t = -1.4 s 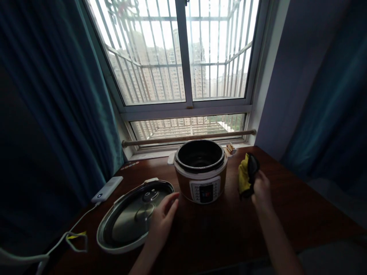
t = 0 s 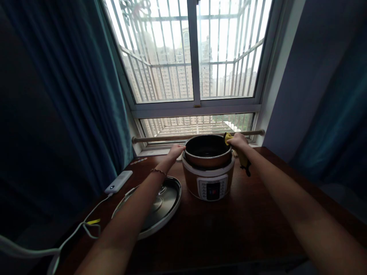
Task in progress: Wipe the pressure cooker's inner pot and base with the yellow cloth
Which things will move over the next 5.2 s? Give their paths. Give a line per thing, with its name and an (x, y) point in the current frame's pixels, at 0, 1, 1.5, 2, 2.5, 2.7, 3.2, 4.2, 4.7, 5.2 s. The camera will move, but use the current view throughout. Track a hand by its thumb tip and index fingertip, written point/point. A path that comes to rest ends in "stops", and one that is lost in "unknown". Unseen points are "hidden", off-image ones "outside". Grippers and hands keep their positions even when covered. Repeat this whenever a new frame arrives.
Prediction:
black-lined inner pot: (208, 151) (236, 193) (233, 259) (229, 255) (227, 256) (227, 254) (227, 253) (224, 251) (225, 253) (226, 245)
yellow cloth with dark edging: (238, 151) (292, 185) (269, 222) (259, 219) (256, 218) (263, 221) (222, 164) (202, 155) (224, 179) (263, 219)
gold and white pressure cooker base: (209, 179) (209, 179) (209, 179) (209, 179) (209, 179) (209, 179) (211, 177) (207, 163) stops
left hand: (186, 144)/(186, 147) (173, 173)/(172, 181) (188, 254)/(186, 261) (189, 253)/(185, 262) (189, 256)/(186, 265) (189, 254)/(185, 266) (189, 253)/(183, 268) (187, 250)/(184, 263) (188, 250)/(183, 264) (191, 241)/(185, 254)
right hand: (227, 142)/(232, 140) (278, 156)/(279, 155) (263, 223)/(262, 216) (255, 221)/(255, 217) (252, 219)/(252, 216) (258, 211)/(256, 213) (218, 181)/(211, 169) (205, 157)/(203, 153) unknown

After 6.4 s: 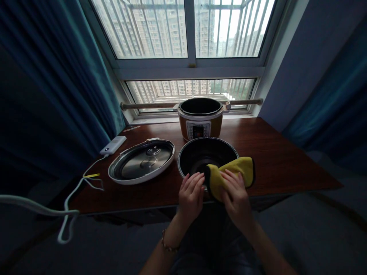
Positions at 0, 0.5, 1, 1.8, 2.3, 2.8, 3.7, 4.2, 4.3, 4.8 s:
black-lined inner pot: (208, 160) (206, 162) (204, 164) (205, 163) (208, 166) (208, 166) (210, 163) (216, 163) (216, 163) (212, 163)
yellow cloth with dark edging: (231, 175) (231, 176) (232, 162) (210, 142) (204, 144) (220, 150) (231, 177) (209, 185) (196, 188) (187, 183)
left hand: (201, 189)/(207, 179) (200, 189)/(205, 189) (201, 189)/(204, 191) (201, 188)/(204, 191) (201, 189)/(204, 191) (202, 190)/(205, 189) (202, 189)/(205, 188) (186, 176)/(184, 168) (180, 166)/(181, 159) (224, 185)/(219, 180)
right hand: (227, 186)/(221, 178) (211, 191)/(209, 191) (232, 176)/(233, 181) (210, 145)/(217, 148) (205, 147)/(210, 149) (220, 155)/(226, 157) (219, 185)/(213, 191) (211, 186)/(202, 175) (222, 181)/(214, 172) (236, 167)/(241, 160)

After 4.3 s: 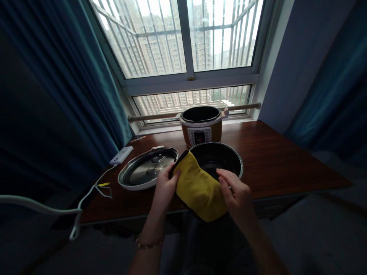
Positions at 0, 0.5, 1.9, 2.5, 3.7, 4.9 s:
black-lined inner pot: (215, 163) (213, 166) (214, 170) stops
yellow cloth with dark edging: (199, 189) (190, 184) (192, 162) (205, 151) (190, 193) (193, 160)
left hand: (183, 168)/(183, 163) (225, 185)/(220, 181) (188, 158)/(195, 146) (204, 147)/(203, 144) (197, 177)/(194, 182) (205, 162)/(202, 161)
right hand: (221, 179)/(214, 172) (236, 168)/(241, 161) (237, 172)/(237, 161) stops

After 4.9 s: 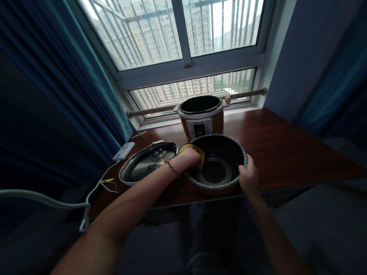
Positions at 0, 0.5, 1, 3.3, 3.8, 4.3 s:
yellow cloth with dark edging: (193, 154) (190, 151) (194, 195) (205, 142) (228, 154) (227, 179)
left hand: (206, 155)/(203, 154) (205, 160)/(205, 158) (221, 178)/(213, 184) (187, 160)/(188, 147) stops
right hand: (241, 165)/(242, 153) (241, 165)/(242, 153) (241, 166)/(242, 153) (212, 149)/(208, 150) (216, 148)/(216, 145) (211, 183)/(214, 184)

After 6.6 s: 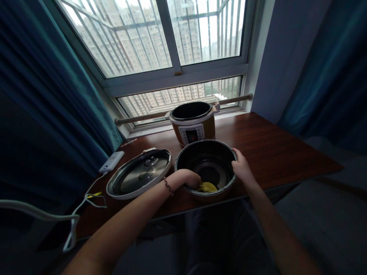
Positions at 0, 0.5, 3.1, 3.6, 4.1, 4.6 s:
yellow cloth with dark edging: (207, 187) (212, 184) (220, 186) (220, 182) (220, 179) (206, 190)
left hand: (203, 178)/(203, 176) (197, 181)/(202, 181) (195, 196)/(200, 193) stops
right hand: (233, 163)/(230, 148) (233, 163)/(230, 149) (220, 193)/(210, 197) unknown

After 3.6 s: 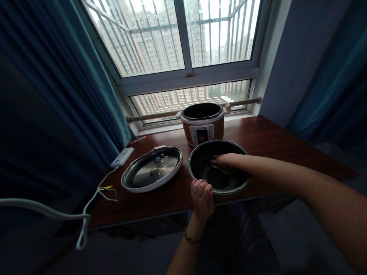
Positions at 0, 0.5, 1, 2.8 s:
yellow cloth with dark edging: (232, 181) (232, 178) (221, 186) (213, 157)
left hand: (210, 192)/(214, 190) (210, 192)/(214, 188) (210, 192)/(214, 188) (218, 173)/(218, 170)

